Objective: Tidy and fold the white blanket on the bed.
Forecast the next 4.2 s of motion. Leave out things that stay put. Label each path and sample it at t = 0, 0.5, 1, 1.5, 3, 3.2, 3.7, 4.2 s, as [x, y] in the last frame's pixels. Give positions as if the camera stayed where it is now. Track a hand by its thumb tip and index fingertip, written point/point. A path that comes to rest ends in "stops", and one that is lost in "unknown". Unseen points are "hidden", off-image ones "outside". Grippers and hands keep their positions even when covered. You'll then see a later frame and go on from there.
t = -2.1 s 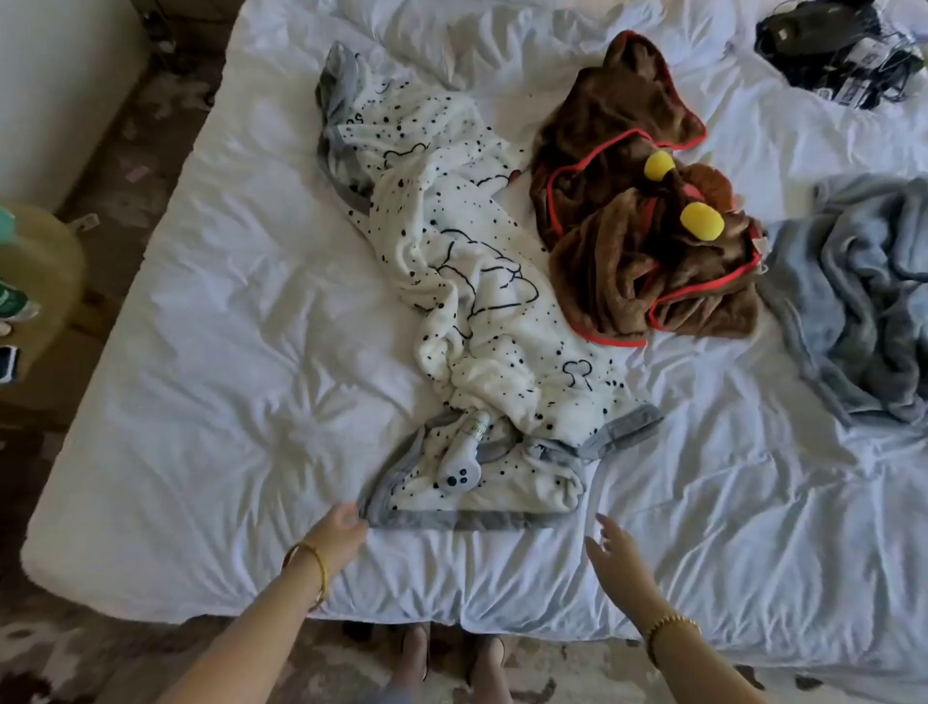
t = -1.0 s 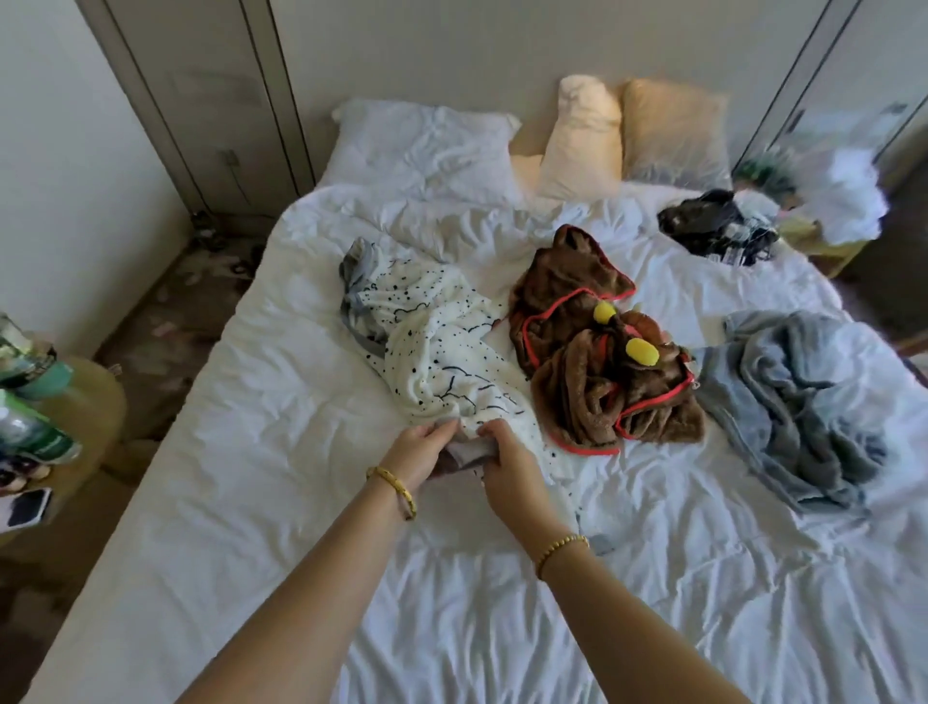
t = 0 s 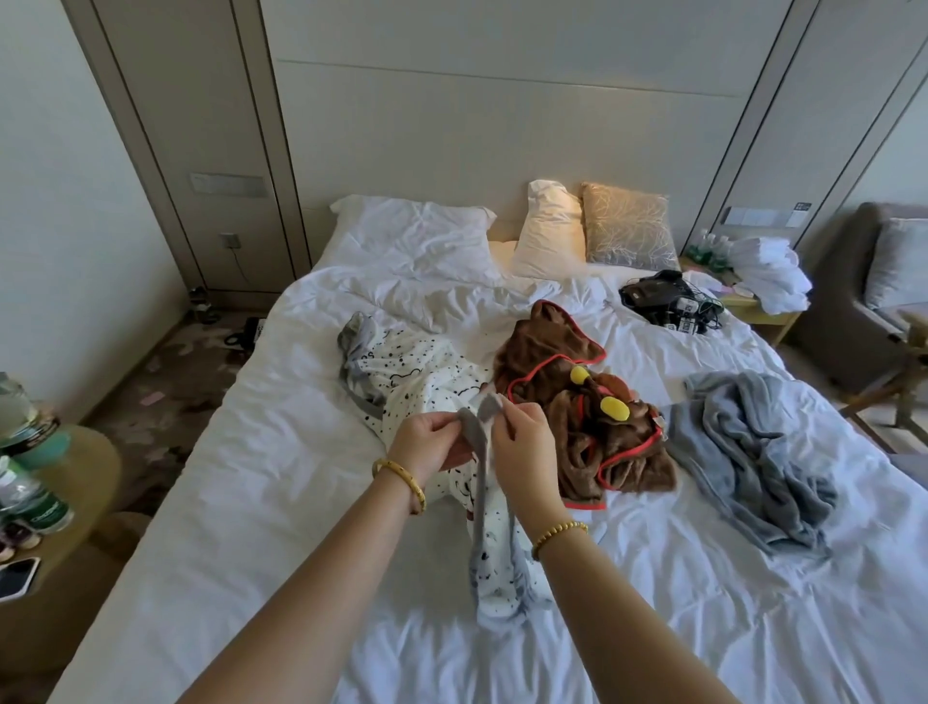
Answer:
white speckled blanket with gray trim: [450, 421] [447, 405] [448, 413] [454, 425] [449, 448] [441, 448] [431, 446] [432, 451]
left hand: [462, 422]/[476, 421] [469, 402]/[484, 400] [463, 392]/[472, 398] [417, 352]/[428, 353] [453, 359]/[460, 351] [469, 339]/[461, 340] [440, 349]/[434, 365] [446, 392]/[443, 401]
right hand: [497, 407]/[485, 410] [478, 404]/[473, 384] [464, 407]/[465, 393] [498, 418]/[499, 404] [462, 406]/[467, 402] [457, 425]/[471, 429] [441, 412]/[446, 401] [438, 425]/[426, 426]

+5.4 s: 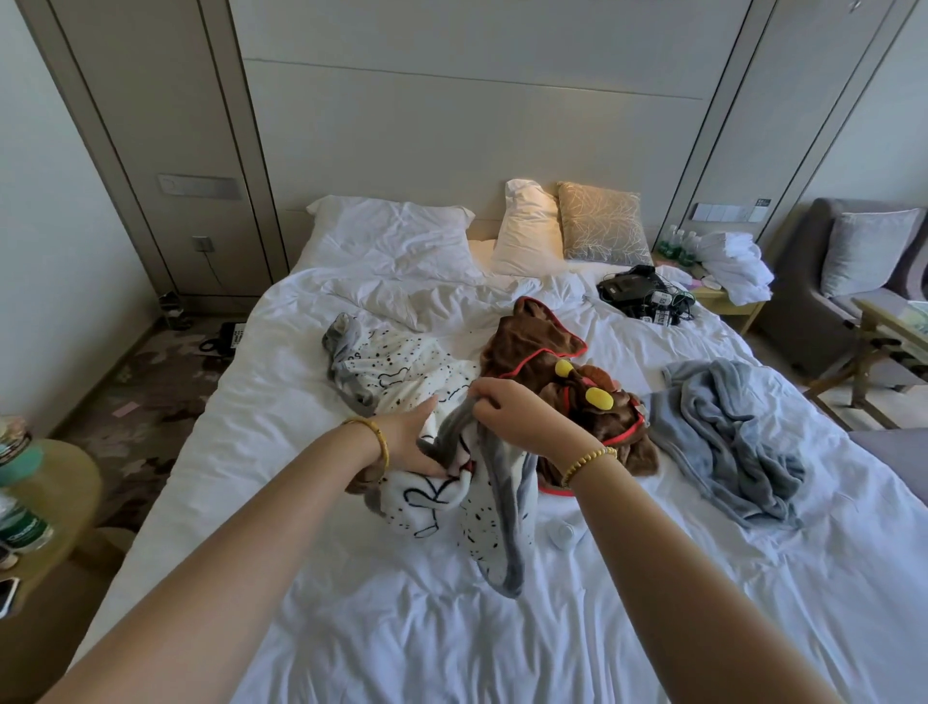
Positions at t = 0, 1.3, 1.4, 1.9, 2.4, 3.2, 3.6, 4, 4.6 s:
white speckled blanket with gray trim: [442, 428] [438, 447] [427, 444] [402, 438] [409, 456] [419, 459] [418, 471] [424, 453] [405, 449]
left hand: [449, 472]/[442, 394] [439, 398]/[442, 408] [414, 371]/[423, 376] [334, 380]/[331, 387] [338, 467]/[333, 468] [442, 418]/[451, 428] [447, 413]/[438, 443] [430, 367]/[439, 364] [343, 340]/[355, 341]
right hand: [479, 402]/[472, 415] [488, 432]/[490, 429] [505, 442]/[509, 439] [499, 399]/[488, 396] [467, 415]/[476, 422] [460, 416]/[467, 406] [463, 402]/[451, 408] [483, 427]/[482, 415] [518, 448]/[520, 445]

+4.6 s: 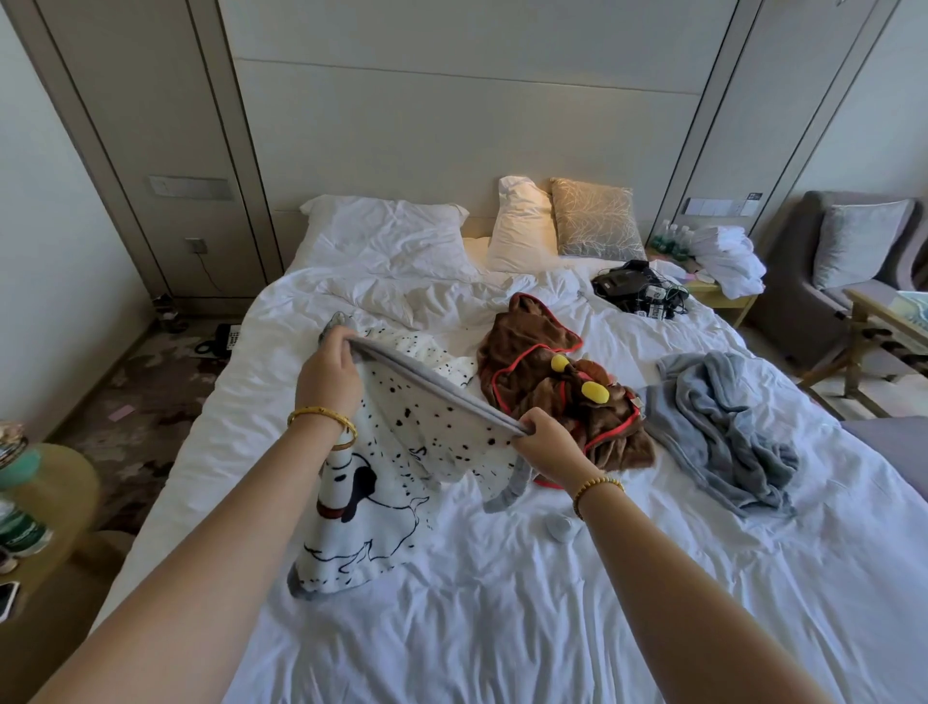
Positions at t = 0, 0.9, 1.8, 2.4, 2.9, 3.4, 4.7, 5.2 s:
white speckled blanket with gray trim: [403, 443] [411, 461] [400, 454] [405, 458] [409, 461] [400, 465] [426, 460] [411, 445]
left hand: [339, 336]/[352, 337] [476, 428]/[458, 419] [330, 357]/[344, 360] [345, 399]/[358, 391] [445, 415]/[430, 397] [353, 454]/[359, 471] [376, 479]/[372, 476] unknown
right hand: [515, 440]/[516, 438] [470, 399]/[461, 397] [519, 461]/[523, 469] [516, 409]/[509, 392] [477, 424]/[469, 423] [537, 365]/[518, 345] [520, 466]/[528, 470] unknown

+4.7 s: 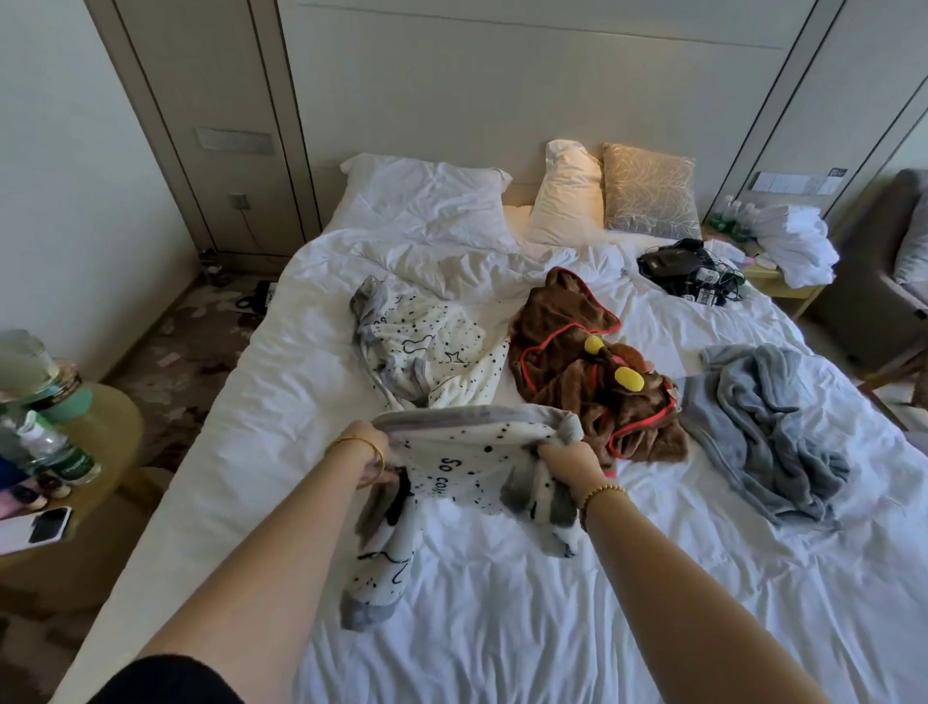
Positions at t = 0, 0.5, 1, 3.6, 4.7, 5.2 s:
white speckled blanket with gray trim: [442, 435] [428, 418] [412, 400] [541, 510] [545, 501] [556, 521]

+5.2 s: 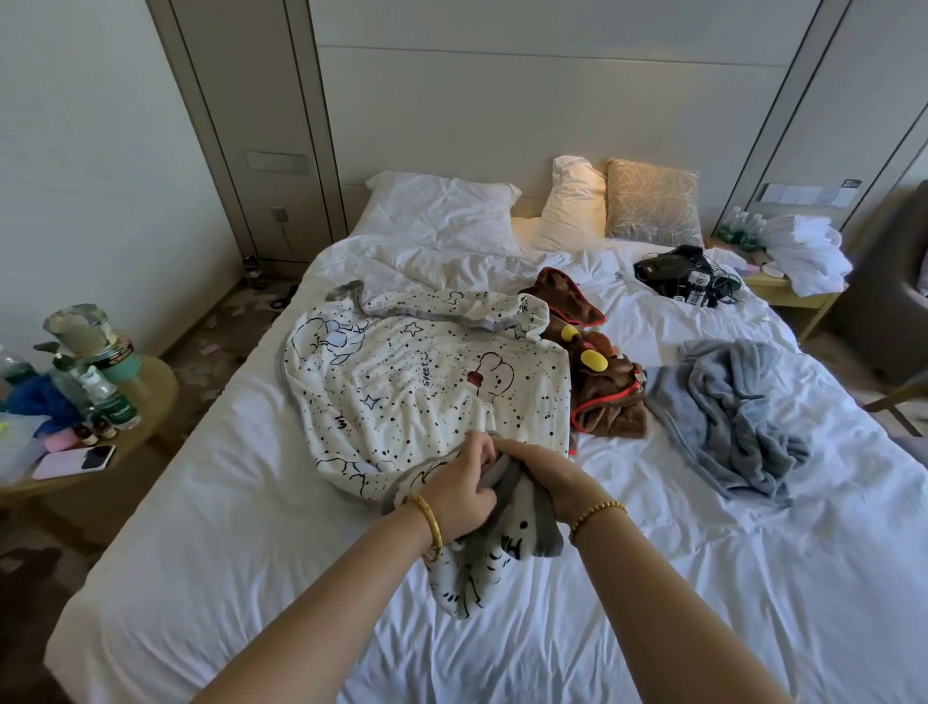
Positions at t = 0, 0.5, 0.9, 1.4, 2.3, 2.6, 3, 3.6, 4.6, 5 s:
left hand: [481, 479]/[493, 458] [429, 416]/[454, 454] [419, 460]/[415, 436] [453, 414]/[461, 455] [437, 411]/[438, 438] [453, 422]/[455, 437] [446, 421]/[442, 446] [450, 404]/[458, 436] [486, 428]/[474, 450] [502, 436]/[497, 446]
right hand: [479, 446]/[472, 465] [465, 458]/[454, 462] [469, 444]/[463, 479] [458, 459]/[455, 464] [491, 416]/[488, 434] [460, 433]/[466, 467] [473, 432]/[455, 405] [460, 436]/[441, 414] [533, 411]/[537, 394] [481, 400]/[484, 427]

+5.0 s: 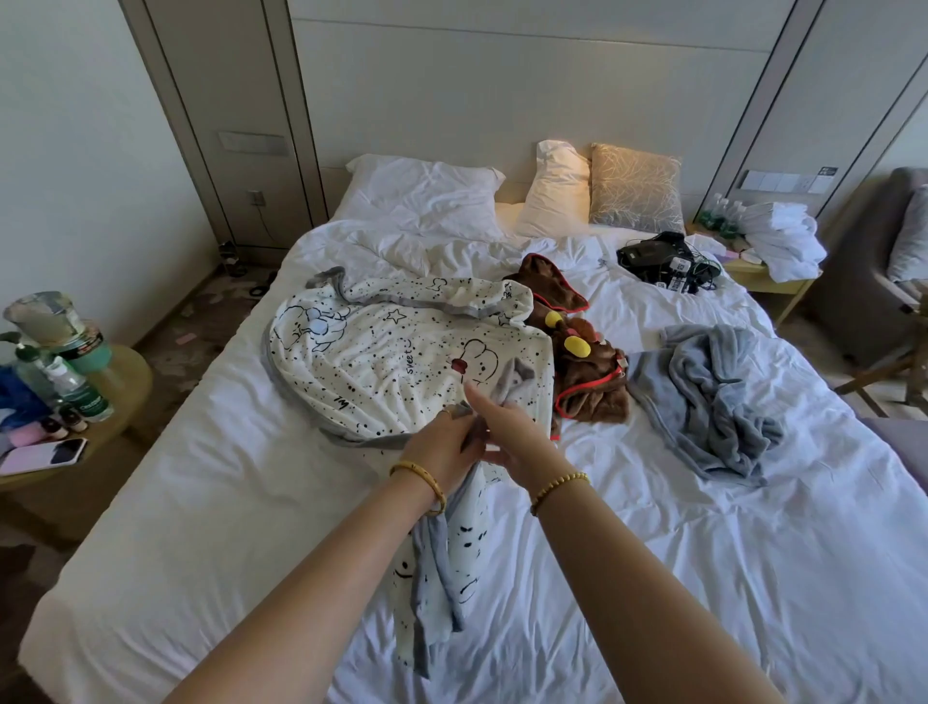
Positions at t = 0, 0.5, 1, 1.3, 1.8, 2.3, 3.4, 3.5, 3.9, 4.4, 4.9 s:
white speckled blanket with gray trim: [420, 399] [420, 397] [420, 396] [422, 398] [427, 399] [426, 396] [420, 398] [421, 398] [425, 398] [438, 400] [442, 391]
left hand: [484, 422]/[480, 432] [438, 403]/[428, 377] [454, 397]/[452, 403] [449, 405]/[445, 408] [449, 409]/[469, 404] [443, 410]/[454, 411] [436, 392]/[439, 380] [438, 401]/[434, 358] [459, 401]/[469, 383] [462, 336]/[463, 314] [454, 310]/[452, 286]
right hand: [463, 386]/[466, 413] [457, 406]/[460, 418] [464, 401]/[463, 411] [465, 407]/[461, 422] [479, 406]/[467, 411] [477, 409]/[467, 424] [455, 396]/[447, 390] [452, 401]/[453, 386] [472, 407]/[472, 398] [475, 427]/[449, 413] [503, 365]/[497, 392]

